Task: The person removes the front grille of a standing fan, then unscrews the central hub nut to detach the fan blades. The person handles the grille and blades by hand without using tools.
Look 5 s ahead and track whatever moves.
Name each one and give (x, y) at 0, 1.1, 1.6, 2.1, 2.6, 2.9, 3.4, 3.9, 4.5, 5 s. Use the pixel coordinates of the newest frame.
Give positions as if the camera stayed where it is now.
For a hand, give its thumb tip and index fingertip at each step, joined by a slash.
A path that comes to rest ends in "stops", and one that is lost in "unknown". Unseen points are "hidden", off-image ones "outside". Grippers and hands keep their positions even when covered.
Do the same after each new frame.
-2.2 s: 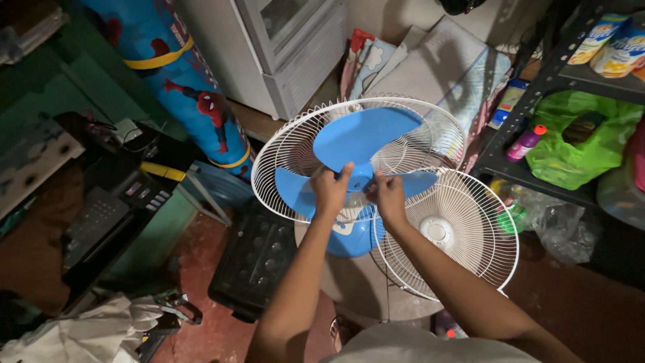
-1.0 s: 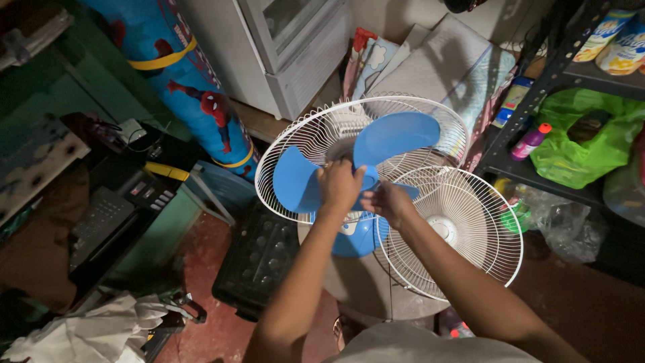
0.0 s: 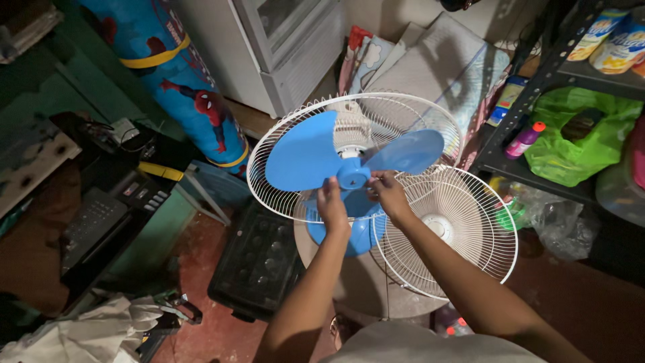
left hand: (332, 181)/(334, 181) (347, 166)/(343, 163) (348, 164)/(343, 161) (353, 164)/(349, 163) (361, 162)/(354, 157) (363, 163)/(357, 156) (363, 171)/(354, 163) (359, 175)/(347, 172) (362, 174)/(353, 164) (352, 191)/(344, 190)
right hand: (372, 179)/(370, 177) (361, 186)/(369, 155) (365, 182)/(369, 158) (366, 181)/(372, 161) (367, 181)/(374, 161) (367, 184)/(374, 165) (370, 182)/(375, 162) (369, 182)/(372, 166) (370, 181)/(371, 168) (368, 180)/(371, 162)

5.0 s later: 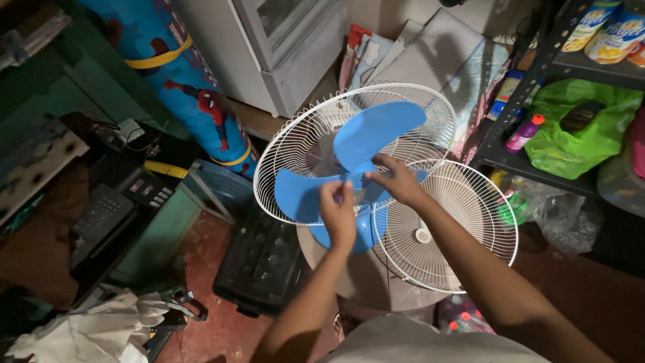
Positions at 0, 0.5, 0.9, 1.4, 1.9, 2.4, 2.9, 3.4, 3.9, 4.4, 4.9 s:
left hand: (350, 185)/(342, 185) (334, 183)/(349, 187) (343, 187)/(336, 183) (339, 183)/(340, 180) (349, 184)/(334, 181) (354, 181)/(338, 174) (359, 180)/(343, 169) (357, 180)/(347, 166) (360, 180)/(349, 169) (355, 192)/(350, 192) (344, 179)/(343, 176)
right hand: (366, 175)/(368, 157) (366, 167)/(368, 164) (374, 168)/(370, 172) (370, 168)/(369, 175) (372, 170)/(369, 181) (376, 177)/(381, 184) (363, 184)/(369, 159) (361, 181)/(367, 156) (359, 182)/(366, 154) (361, 179)/(364, 158) (365, 178)/(368, 172)

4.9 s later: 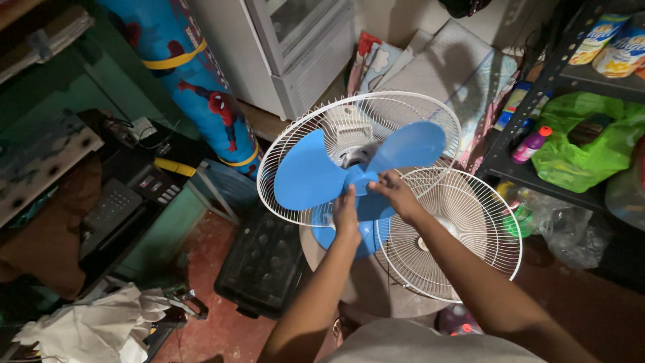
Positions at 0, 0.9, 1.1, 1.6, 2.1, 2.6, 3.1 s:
left hand: (351, 185)/(349, 182) (361, 182)/(342, 176) (359, 176)/(346, 175) (363, 174)/(349, 174) (354, 184)/(339, 184) (342, 184)/(350, 191) (348, 179)/(347, 179)
right hand: (371, 185)/(375, 179) (379, 172)/(368, 190) (380, 173)/(366, 196) (375, 178)/(382, 165) (383, 158)/(375, 166) (395, 165)/(382, 171) (396, 174)/(378, 180)

